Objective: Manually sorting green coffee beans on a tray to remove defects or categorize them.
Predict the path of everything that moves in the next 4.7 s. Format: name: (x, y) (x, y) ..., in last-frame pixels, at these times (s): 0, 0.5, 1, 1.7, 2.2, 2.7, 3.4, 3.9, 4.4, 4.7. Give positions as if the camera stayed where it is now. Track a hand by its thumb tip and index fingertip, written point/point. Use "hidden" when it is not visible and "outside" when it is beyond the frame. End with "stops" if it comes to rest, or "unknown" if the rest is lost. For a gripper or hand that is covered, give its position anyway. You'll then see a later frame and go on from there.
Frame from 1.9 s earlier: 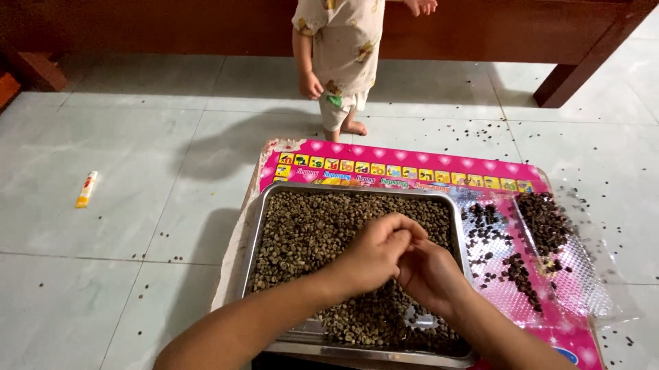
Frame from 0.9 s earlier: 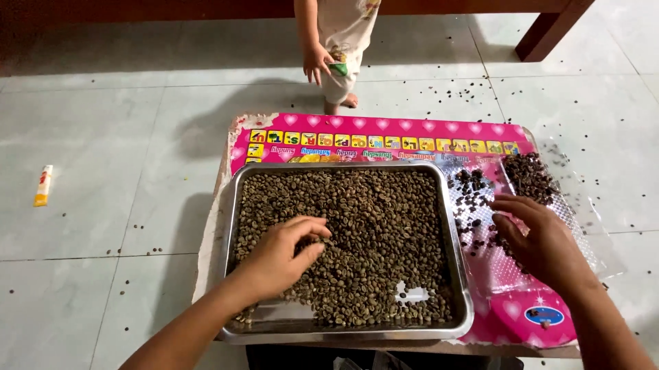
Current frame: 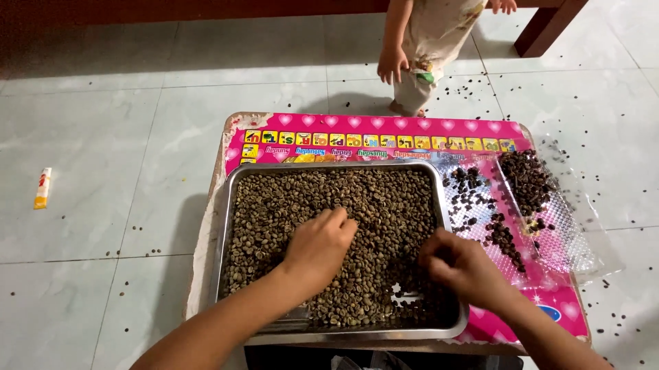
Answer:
left hand: (330, 232)/(343, 234) (355, 256)/(354, 244) (354, 236)/(355, 238) (338, 247)/(332, 246) (346, 249)/(350, 238) (314, 237)/(320, 234) (324, 220)/(326, 216) (282, 230)/(290, 226) (311, 207)/(313, 200) (324, 205)/(319, 206)
right hand: (429, 265)/(425, 263) (402, 231)/(394, 218) (434, 233)/(428, 223) (370, 232)/(370, 234) (448, 214)/(430, 220) (451, 227)/(442, 214) (350, 218)/(342, 215) (397, 259)/(379, 266) (347, 202)/(339, 197) (365, 217)/(361, 213)

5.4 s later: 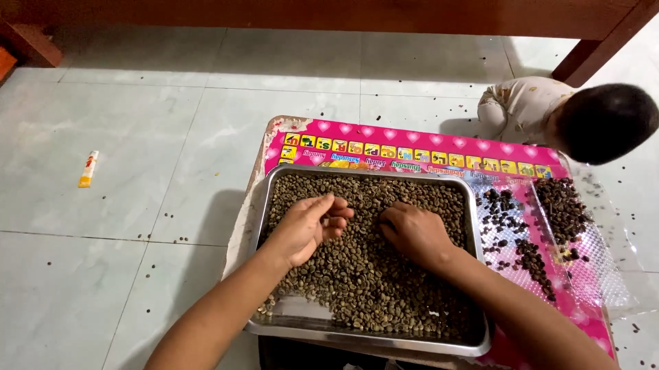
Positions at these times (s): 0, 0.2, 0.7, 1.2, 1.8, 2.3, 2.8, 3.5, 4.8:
left hand: (331, 196)/(344, 208) (363, 210)/(364, 207) (363, 219)/(362, 221) (368, 218)/(376, 212) (453, 243)/(456, 233) (322, 221)/(331, 213) (326, 215)/(333, 216) (340, 221)/(339, 221) (406, 247)/(415, 237)
right hand: (385, 223)/(387, 222) (410, 211)/(406, 212) (396, 220)/(389, 214) (404, 211)/(381, 216) (550, 227)/(534, 215) (442, 241)/(432, 227) (354, 221)/(354, 217) (399, 217)/(386, 223) (480, 221)/(458, 223)

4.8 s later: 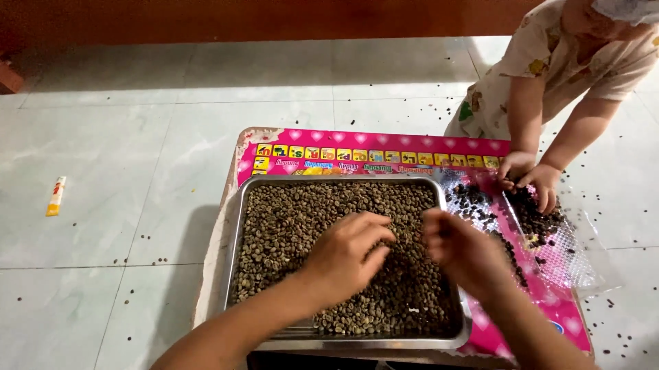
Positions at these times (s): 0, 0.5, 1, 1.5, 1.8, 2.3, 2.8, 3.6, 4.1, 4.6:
clear textured plastic bag: (527, 238) (527, 238) (527, 238) (527, 238) (527, 238) (527, 238) (527, 238) (527, 238) (574, 177) (622, 179)
left hand: (379, 245)/(387, 234) (330, 216)/(338, 212) (321, 248)/(331, 244) (338, 206)/(339, 203) (321, 227)/(320, 230) (333, 215)/(329, 216) (319, 221)/(323, 219) (446, 224)/(446, 229) (438, 212)/(445, 213) (321, 214)/(330, 206)
right hand: (448, 214)/(429, 218) (429, 228)/(421, 216) (401, 259)/(382, 259) (359, 209)/(356, 204) (392, 234)/(388, 233) (344, 201)/(329, 200) (492, 231)/(484, 216) (464, 276)/(465, 250) (532, 229)/(531, 224) (623, 240)/(620, 237)

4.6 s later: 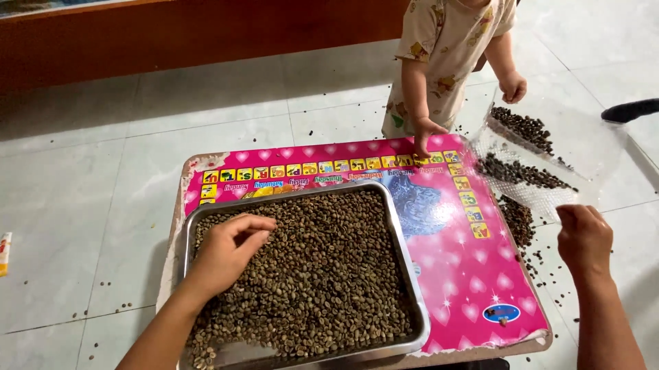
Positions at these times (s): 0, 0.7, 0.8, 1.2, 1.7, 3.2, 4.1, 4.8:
clear textured plastic bag: (546, 159) (563, 171) (563, 170) (548, 158) (567, 149) (594, 141) (599, 143) (485, 242)
left hand: (266, 236)/(275, 227) (241, 256)/(250, 244) (238, 257)/(248, 246) (237, 259)/(247, 248) (243, 259)/(253, 249) (232, 270)/(242, 258) stops
right hand: (564, 214)/(561, 211) (597, 232)/(592, 229) (593, 232)/(588, 228) (564, 217)/(558, 215) (587, 208)/(584, 209) (561, 232)/(566, 221) (582, 246)/(592, 235) (482, 320)/(479, 308)

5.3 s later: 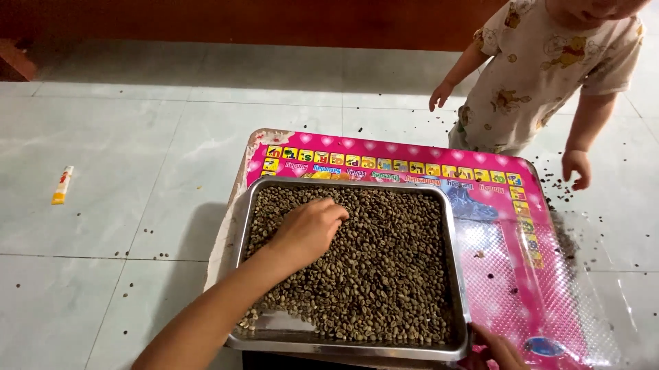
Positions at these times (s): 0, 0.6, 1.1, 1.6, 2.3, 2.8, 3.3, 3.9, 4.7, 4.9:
left hand: (335, 218)/(344, 216) (334, 254)/(334, 254) (347, 230)/(350, 231) (360, 196)/(365, 201) (333, 208)/(330, 213) (363, 200)/(368, 204) (343, 229)/(349, 199) (342, 210)/(345, 214) (346, 189)/(345, 194) (348, 191)/(349, 194)
right hand: (459, 361)/(458, 323) (406, 231)/(398, 222) (409, 232)/(406, 224) (394, 232)/(391, 229) (385, 207)/(379, 200) (387, 213)/(384, 207) (379, 216)/(374, 211) (412, 201)/(401, 197) (392, 210)/(382, 210) (396, 193)/(384, 190)

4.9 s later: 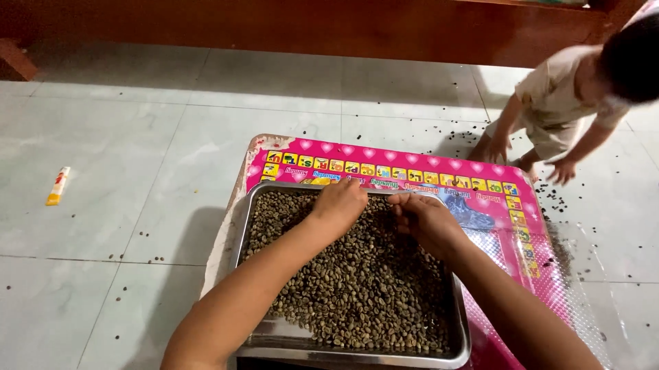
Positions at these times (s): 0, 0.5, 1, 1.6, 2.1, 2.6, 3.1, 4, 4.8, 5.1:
left hand: (354, 198)/(354, 201) (328, 199)/(337, 196) (373, 227)/(383, 226) (342, 214)/(343, 213) (319, 210)/(319, 211) (323, 208)/(326, 206) (329, 201)/(335, 203) (325, 206)/(323, 205) (329, 213)/(332, 214) (338, 213)/(341, 215)
right hand: (402, 203)/(391, 199) (359, 223)/(356, 217) (379, 218)/(356, 222) (488, 275)/(480, 261) (365, 210)/(362, 201) (371, 213)/(370, 211) (350, 222)/(345, 217) (358, 207)/(357, 203) (381, 208)/(377, 221) (396, 204)/(392, 214)

